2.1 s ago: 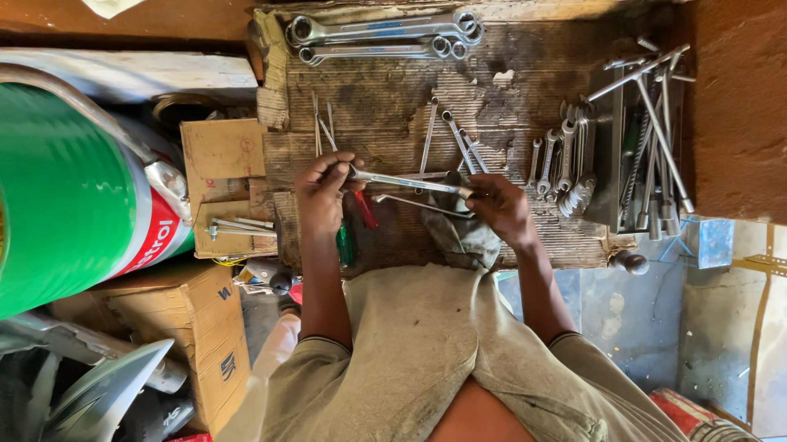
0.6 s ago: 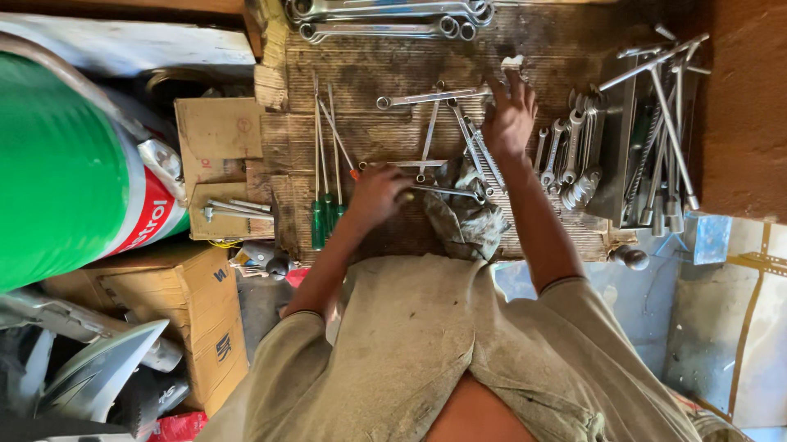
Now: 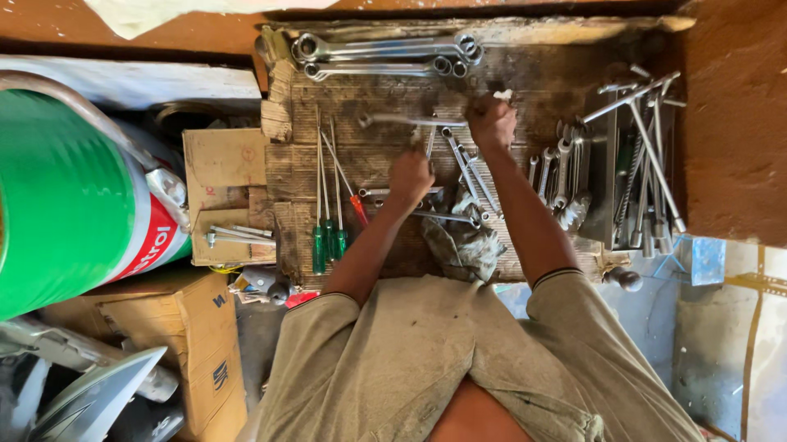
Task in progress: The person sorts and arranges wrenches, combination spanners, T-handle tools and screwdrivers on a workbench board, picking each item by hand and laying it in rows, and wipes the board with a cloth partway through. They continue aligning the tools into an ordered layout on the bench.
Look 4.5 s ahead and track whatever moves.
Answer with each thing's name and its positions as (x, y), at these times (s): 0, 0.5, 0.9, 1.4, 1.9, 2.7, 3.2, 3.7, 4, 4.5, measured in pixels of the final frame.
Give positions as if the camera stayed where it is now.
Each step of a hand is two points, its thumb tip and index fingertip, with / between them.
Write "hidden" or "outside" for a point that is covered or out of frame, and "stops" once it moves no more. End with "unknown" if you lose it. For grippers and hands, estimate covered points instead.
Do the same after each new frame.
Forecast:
large ring spanner: (416, 120) (415, 112) (415, 115) (415, 115) (415, 115) (415, 115) (413, 111) (411, 108) (405, 104) (381, 85)
ring spanner: (433, 214) (433, 214) (433, 214) (433, 214) (424, 237) (399, 219) (408, 114) (409, 107) (403, 102) (379, 83)
ring spanner: (464, 169) (464, 169) (464, 169) (475, 174) (479, 178) (487, 186) (487, 186) (487, 186) (487, 186) hidden
slim ring spanner: (430, 145) (438, 171) stops
long green-handled screwdriver: (318, 196) (318, 196) (323, 160) (334, 219) stops
green-handled screwdriver: (326, 196) (326, 196) (336, 217) (341, 229) stops
red-handled screwdriver: (346, 184) (346, 184) (356, 204) (344, 230) (347, 226) (351, 220) stops
left hand: (433, 168)/(420, 151) (419, 192)/(418, 179) (345, 159)/(311, 139) (344, 195)/(320, 164) (376, 228)/(379, 212) (369, 192)/(373, 189) (353, 107)/(359, 101) (357, 100)/(360, 99) (350, 92)/(354, 96) (324, 72)/(327, 75)
right hand: (468, 105)/(468, 101) (469, 117)/(469, 105) (467, 169)/(471, 160) (471, 183)/(480, 174) (470, 194)/(469, 196) (431, 232)/(431, 205) (458, 123)/(459, 109) (461, 118)/(459, 97) (455, 115)/(449, 90) (430, 78)/(450, 65)

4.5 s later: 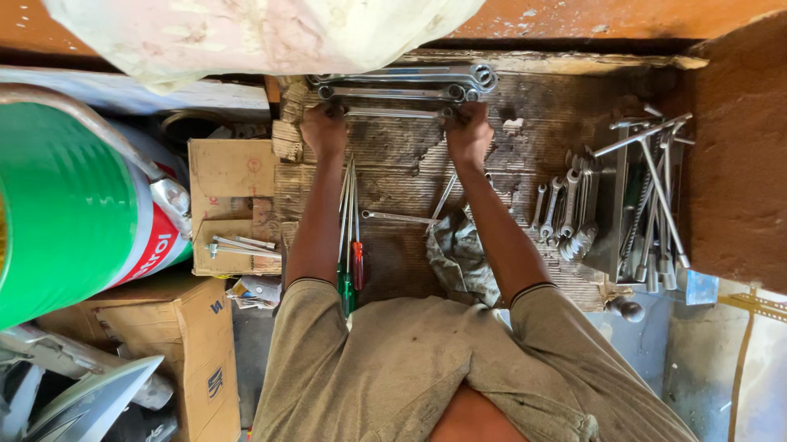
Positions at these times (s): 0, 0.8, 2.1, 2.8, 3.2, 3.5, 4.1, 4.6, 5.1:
ring spanner: hidden hidden (427, 190) (389, 116) stops
small ring spanner: (495, 232) (495, 232) (495, 232) hidden hidden hidden hidden hidden (490, 209)
left hand: (338, 101)/(340, 103) (340, 101)/(340, 105) (399, 175)/(406, 157) (334, 113)/(334, 98) (335, 107)/(336, 95) (336, 109)/(336, 98) (336, 109)/(331, 98) (335, 123)/(328, 106) (401, 239)/(411, 221)
right hand: (444, 112)/(465, 101) (445, 118)/(459, 104) (453, 205)/(447, 199) (440, 125)/(440, 110) (441, 115)/(437, 106) (440, 114)/(437, 109) (440, 115)/(438, 107) (453, 130)/(455, 123) (491, 225)/(495, 215)

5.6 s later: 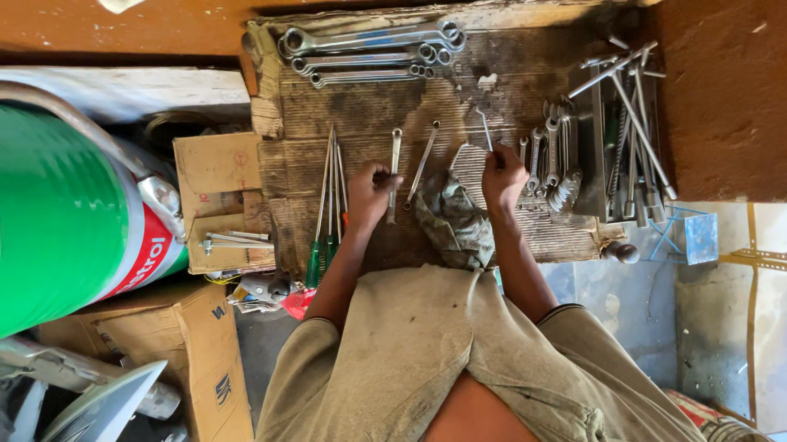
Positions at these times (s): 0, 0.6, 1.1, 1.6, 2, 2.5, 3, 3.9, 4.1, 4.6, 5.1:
slim ring spanner: (393, 176) (386, 148) (377, 93) stops
slim ring spanner: (422, 163) (422, 163) (422, 163) (422, 163) (422, 163) (422, 163) (406, 171) (399, 175) (403, 158) (390, 133) (387, 118)
small ring spanner: (489, 141) (483, 158) (483, 158) (483, 158) (483, 158) (483, 158) (478, 155) (453, 127) (451, 112) (441, 102) (441, 102)
left hand: (400, 178)/(390, 177) (382, 142)/(377, 146) (334, 89)/(333, 82) (331, 85)/(329, 81) (329, 81)/(329, 80) (418, 152)/(413, 146) (406, 178)/(401, 170) (401, 160)/(394, 153) (403, 167)/(400, 152) (358, 146)/(366, 128) (343, 122)/(346, 106)
right hand: (492, 154)/(494, 144) (421, 173)/(423, 160) (416, 83)/(421, 74) (412, 75)/(421, 71) (415, 70)/(426, 69) (483, 128)/(483, 124) (487, 166)/(485, 158) (463, 132)/(463, 127) (463, 122)/(459, 111) (427, 130)/(417, 122) (430, 117)/(421, 106)

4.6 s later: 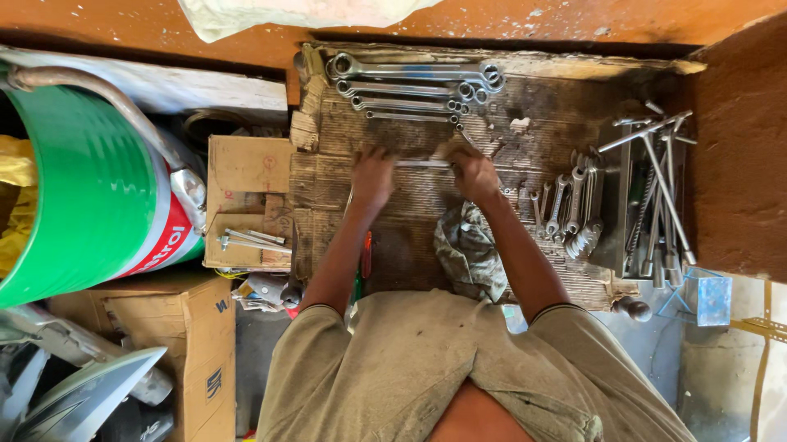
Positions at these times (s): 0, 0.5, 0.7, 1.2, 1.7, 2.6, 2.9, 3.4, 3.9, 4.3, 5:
slim ring spanner: (412, 117) (412, 117) (412, 117) (412, 117) (412, 117) (416, 135) (417, 141) (414, 136) (407, 125) (409, 116) (410, 117)
slim ring spanner: (418, 163) (418, 148) (418, 147) (413, 146) (419, 138) (419, 138) (418, 140) (414, 136) (407, 125) (409, 117) (410, 119)
left hand: (386, 172)/(397, 156) (375, 147)/(380, 133) (366, 122)/(369, 113) (376, 147)/(377, 139) (370, 124)/(369, 120) (366, 134)/(370, 131) (368, 138)/(369, 132) (368, 137)/(374, 120) (360, 123)/(363, 113) (364, 117)/(364, 109) (361, 119)/(361, 106)
right hand: (455, 166)/(446, 157) (460, 154)/(452, 142) (462, 129)/(462, 122) (457, 145)/(453, 141) (462, 118)/(463, 111) (463, 135)/(470, 126) (463, 149)/(468, 132) (456, 143)/(461, 135) (449, 127)/(456, 116) (455, 116)/(456, 108) (482, 160)/(486, 150)

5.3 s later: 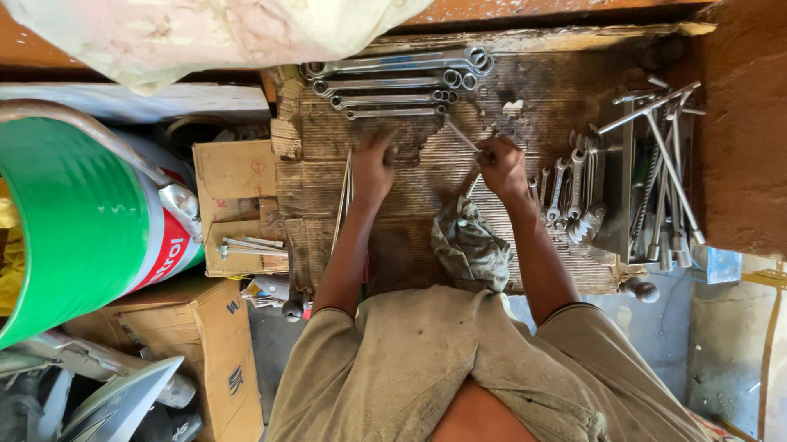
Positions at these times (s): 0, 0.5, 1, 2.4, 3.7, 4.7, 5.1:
small ring spanner: (467, 141) (414, 154) (422, 157) (417, 156) (395, 123) (404, 124) (404, 124)
smallest ring spanner: (472, 187) (472, 187) (473, 189) (417, 158) (395, 126) (404, 126) (404, 126)
long green-handled screwdriver: (341, 215) hidden hidden hidden hidden hidden (344, 259)
green-handled screwdriver: (347, 221) (347, 221) (347, 221) (347, 221) (347, 221) (347, 221) (351, 242)
left hand: (389, 145)/(394, 126) (374, 161)/(386, 142) (385, 168)/(385, 150) (378, 157)/(383, 147) (353, 129)/(353, 119) (342, 152)/(330, 147) (382, 243)/(355, 229)
right hand: (478, 152)/(479, 144) (447, 158)/(442, 149) (484, 176)/(479, 172) (455, 158)/(459, 153) (443, 122)/(440, 110) (457, 153)/(462, 151) (471, 265)/(477, 244)

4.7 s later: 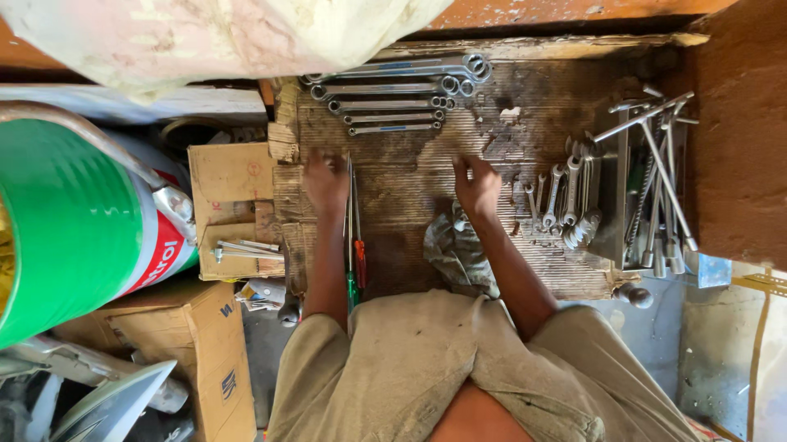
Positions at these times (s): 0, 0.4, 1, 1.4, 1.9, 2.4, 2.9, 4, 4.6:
grey-green rag: (459, 252) (463, 259) (479, 201) (487, 201) (486, 196) stops
long green-handled screwdriver: hidden (337, 249) (343, 249) (360, 246) (357, 234) (335, 289) (328, 212) (335, 218) (339, 222)
green-handled screwdriver: (350, 238) (347, 243) (361, 245) (361, 245) (361, 245) (361, 245) (361, 245) (361, 245) (380, 244)
green-handled screwdriver: hidden (356, 250) (368, 290) stops
red-handled screwdriver: (358, 236) (358, 236) (358, 236) (358, 236) (358, 236) (358, 236) (358, 236) (358, 236) (392, 234)
left hand: (340, 157)/(327, 153) (380, 249)/(353, 236) (353, 280)/(325, 271) (363, 292)/(351, 278) (364, 290)/(343, 283) (329, 339)/(311, 333) (320, 290)/(306, 276) (342, 296)/(339, 293) (385, 305)/(359, 295)
right hand: (455, 160)/(460, 158) (468, 272)/(474, 251) (463, 243)/(472, 210) (464, 261)/(466, 225) (449, 249)/(450, 224) (368, 262)/(353, 237) (334, 255)/(339, 257) (343, 196)/(325, 190) (410, 222)/(381, 216)

